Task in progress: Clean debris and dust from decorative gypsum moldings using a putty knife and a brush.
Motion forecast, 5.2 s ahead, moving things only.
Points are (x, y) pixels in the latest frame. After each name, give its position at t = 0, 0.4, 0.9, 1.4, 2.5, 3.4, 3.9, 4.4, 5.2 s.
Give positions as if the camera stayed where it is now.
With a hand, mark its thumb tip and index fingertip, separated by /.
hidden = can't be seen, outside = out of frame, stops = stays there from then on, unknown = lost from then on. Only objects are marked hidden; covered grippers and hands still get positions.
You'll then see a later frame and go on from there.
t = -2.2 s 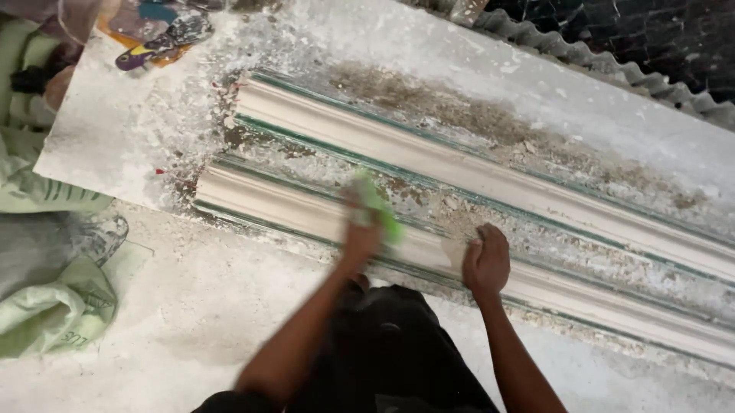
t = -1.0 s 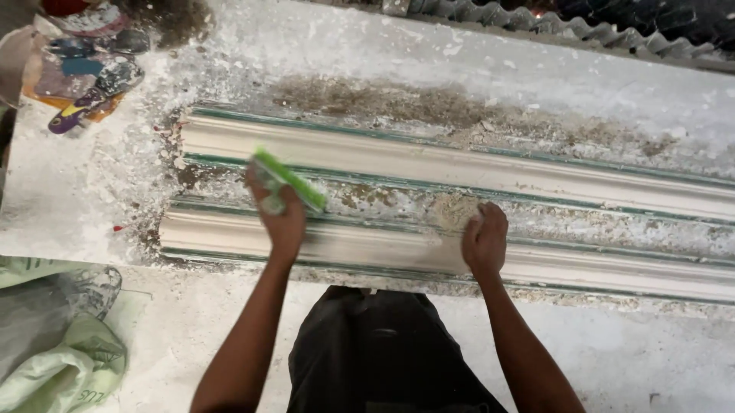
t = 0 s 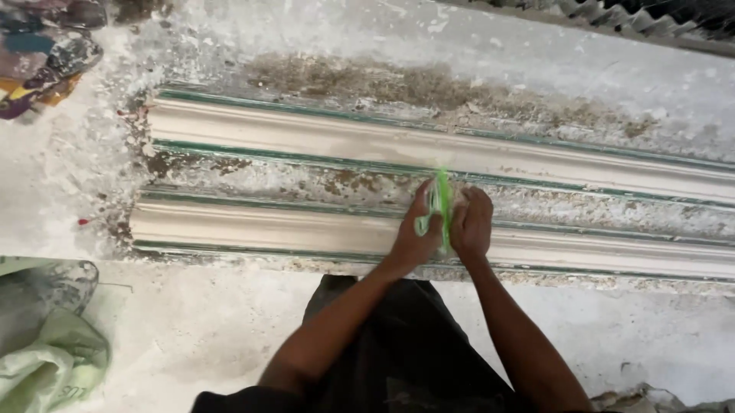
green scrub brush: (438, 211) (274, 147) (426, 157) (471, 157) (331, 62) outside (482, 54) (568, 87) (624, 47)
left hand: (435, 214)/(424, 178) (287, 151)/(252, 123) (422, 170)/(405, 176) (467, 141)/(462, 150) (329, 44)/(304, 36) (352, 3)/outside (474, 63)/(456, 79) (555, 102)/(554, 69) (627, 56)/(628, 31)
right hand: (464, 204)/(464, 190) (461, 201)/(460, 186) (511, 192)/(524, 172) (514, 195)/(527, 170) (534, 183)/(554, 163) (534, 180)/(560, 162) (522, 187)/(549, 167) (515, 190)/(543, 171) (641, 151)/(668, 131)

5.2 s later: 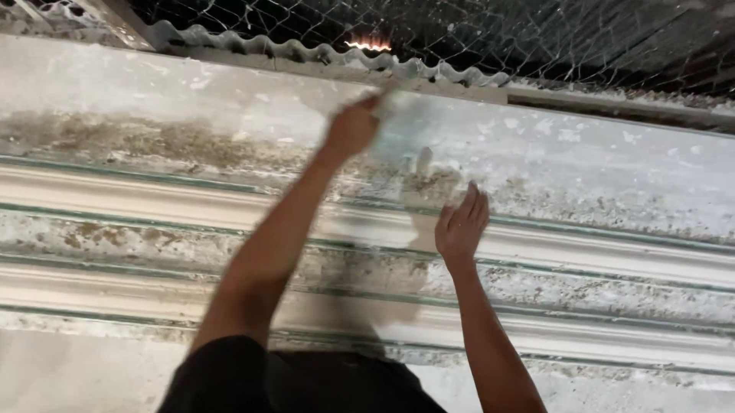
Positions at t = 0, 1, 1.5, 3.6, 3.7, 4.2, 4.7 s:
green scrub brush: (385, 106) (204, 185) (211, 155) (298, 250) (306, 255) (289, 238) (211, 254)
left hand: (386, 115)/(388, 91) (200, 174)/(176, 170) (237, 155)/(246, 161) (293, 259)/(262, 232) (298, 255)/(264, 228) (316, 263)/(282, 219) (220, 261)/(218, 259)
right hand: (444, 206)/(467, 187) (442, 201)/(456, 180) (432, 202)/(447, 182) (349, 263)/(349, 242) (345, 263)/(344, 241) (359, 274)/(358, 251) (375, 277)/(374, 258)

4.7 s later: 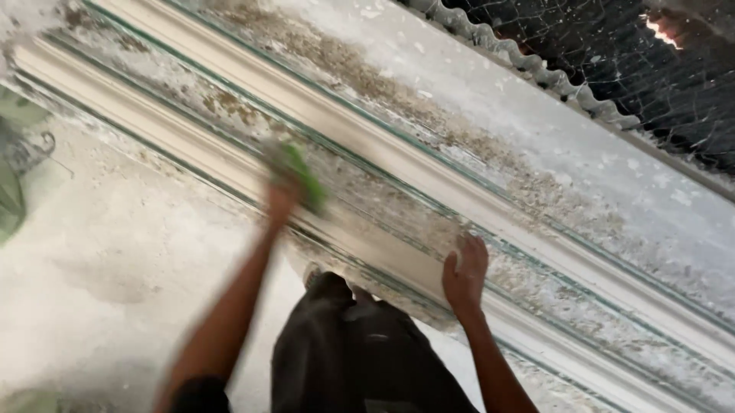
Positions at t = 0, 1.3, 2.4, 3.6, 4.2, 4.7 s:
green scrub brush: (299, 177) (321, 201) (226, 171) (469, 355) (517, 391) (398, 267)
left hand: (305, 187)/(302, 184) (324, 200)/(326, 189) (205, 177)/(202, 167) (455, 359)/(442, 314) (506, 386)/(503, 362) (399, 280)/(378, 267)
right hand: (451, 253)/(457, 236) (448, 256)/(464, 246) (418, 295)/(398, 288) (501, 334)/(469, 329) (531, 357)/(505, 345) (480, 364)/(476, 365)

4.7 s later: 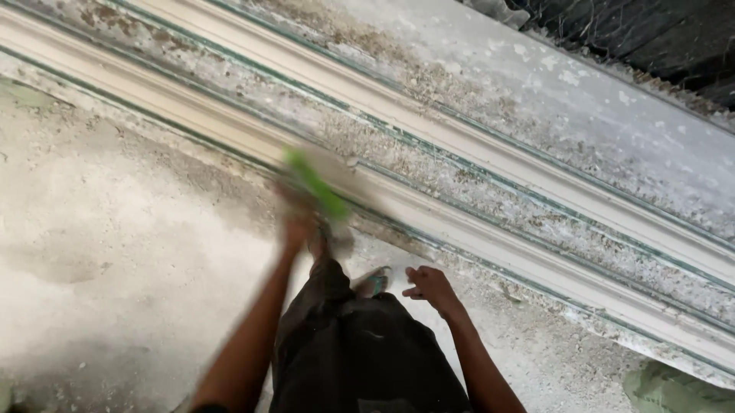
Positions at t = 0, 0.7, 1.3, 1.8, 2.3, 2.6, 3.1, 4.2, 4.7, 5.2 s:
green scrub brush: (315, 188) (332, 176) (253, 100) (281, 54) (383, 156) (209, 47) (382, 108) (452, 73) (362, 27) (520, 56)
left hand: (314, 198)/(297, 192) (322, 163)/(319, 171) (264, 86)/(232, 72) (265, 58)/(275, 69) (368, 138)/(371, 137) (223, 57)/(209, 68) (362, 115)/(367, 107) (462, 80)/(441, 58) (377, 31)/outside (516, 59)/(506, 49)
right hand: (407, 275)/(408, 280) (408, 192)/(409, 178) (413, 165)/(428, 150) (412, 164)/(429, 151) (431, 167)/(444, 153) (446, 180)/(463, 167) (452, 187)/(472, 178) (446, 185)/(464, 171) (565, 184)/(577, 171) (563, 160)/(579, 151)

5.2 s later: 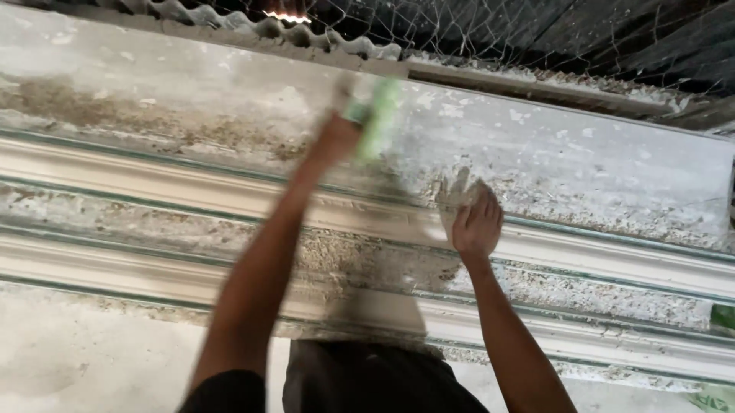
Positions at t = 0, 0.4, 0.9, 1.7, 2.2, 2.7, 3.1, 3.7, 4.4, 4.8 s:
green scrub brush: (376, 117) (411, 134) (282, 58) (294, 109) (442, 236) (201, 229) (361, 252) (377, 282) (421, 302) (142, 296)
left hand: (369, 125)/(362, 110) (410, 160)/(405, 155) (294, 60)/(286, 73) (278, 124)/(277, 115) (438, 221)/(435, 193) (210, 232)/(186, 217) (354, 255)/(334, 233) (381, 272)/(360, 258) (411, 292)/(410, 305) (170, 298)/(146, 288)
right hand: (466, 204)/(483, 188) (459, 198)/(474, 185) (452, 204)/(470, 188) (452, 204)/(463, 190) (458, 212)/(460, 195) (503, 284)/(505, 272) (446, 278)/(449, 254) (452, 292)/(458, 273) (470, 296)/(477, 279) (494, 345)/(476, 349)

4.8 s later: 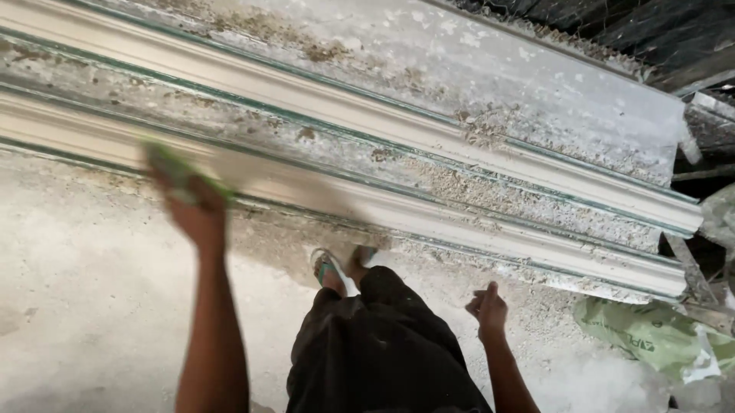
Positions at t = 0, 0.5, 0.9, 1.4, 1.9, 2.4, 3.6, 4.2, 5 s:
green scrub brush: (184, 172) (337, 182) (352, 247) (398, 267) (501, 299) (529, 312) (385, 194) (457, 206) (378, 145)
left hand: (210, 179)/(188, 166) (320, 219)/(308, 194) (343, 259)/(336, 232) (396, 278)/(371, 259) (487, 320)/(478, 305) (523, 324)/(507, 298) (382, 204)/(365, 186) (443, 219)/(446, 225) (366, 162)/(356, 148)
right hand: (493, 280)/(474, 288) (474, 278)/(456, 276) (486, 290)/(464, 288) (518, 310)/(499, 307) (541, 307)/(519, 303) (546, 305)/(522, 301) (523, 273)/(516, 269) (523, 219)/(522, 204) (512, 204)/(522, 188)

